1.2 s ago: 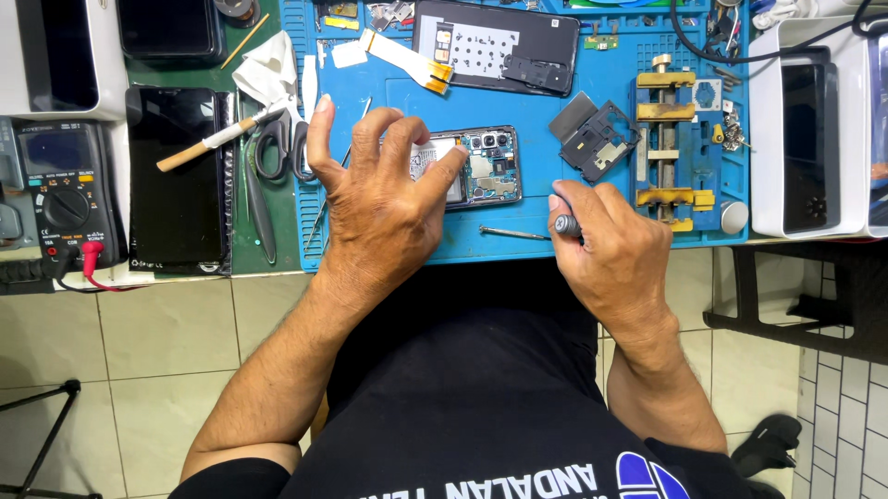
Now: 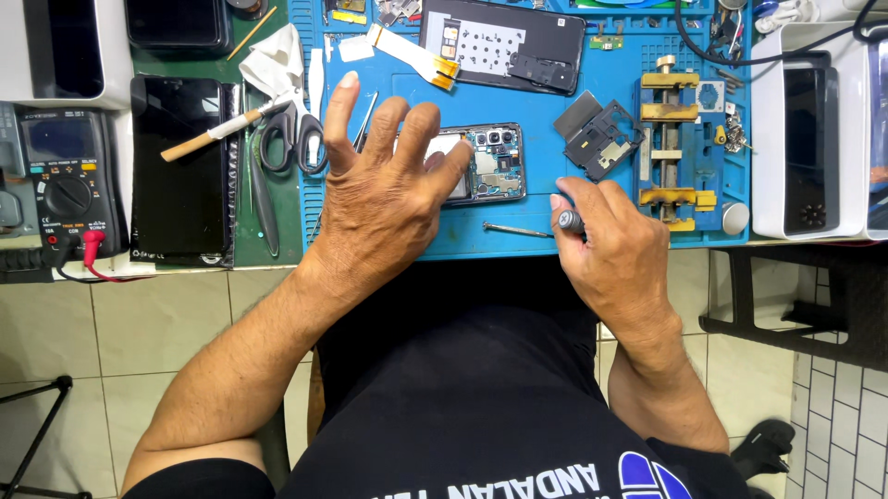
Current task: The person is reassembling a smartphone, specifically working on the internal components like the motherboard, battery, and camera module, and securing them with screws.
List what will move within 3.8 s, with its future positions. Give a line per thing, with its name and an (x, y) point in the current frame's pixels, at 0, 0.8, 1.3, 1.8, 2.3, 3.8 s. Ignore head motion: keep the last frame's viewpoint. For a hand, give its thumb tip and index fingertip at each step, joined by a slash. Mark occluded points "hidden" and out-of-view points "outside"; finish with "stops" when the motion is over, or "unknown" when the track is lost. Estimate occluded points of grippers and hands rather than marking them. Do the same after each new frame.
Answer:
thick gray-handled screwdriver: (570, 222) (569, 182) (577, 170) stops
thin metal precision screwdriver: (518, 230) (518, 230) (511, 229) (524, 206) (500, 212) (500, 212)
metal tweezers: (358, 139) (358, 139) (358, 139) (349, 154) (337, 143) (426, 190)
left hand: (426, 143)/(451, 147) (427, 185)/(451, 169) (399, 194)/(389, 213) (338, 190)/(334, 174) (323, 196)/(326, 181) (452, 198)/(452, 178)
right hand: (560, 197)/(562, 184) (574, 179)/(576, 159) (517, 229)/(519, 218) (543, 208)/(531, 180) (525, 209)/(495, 182) (525, 207)/(495, 192)

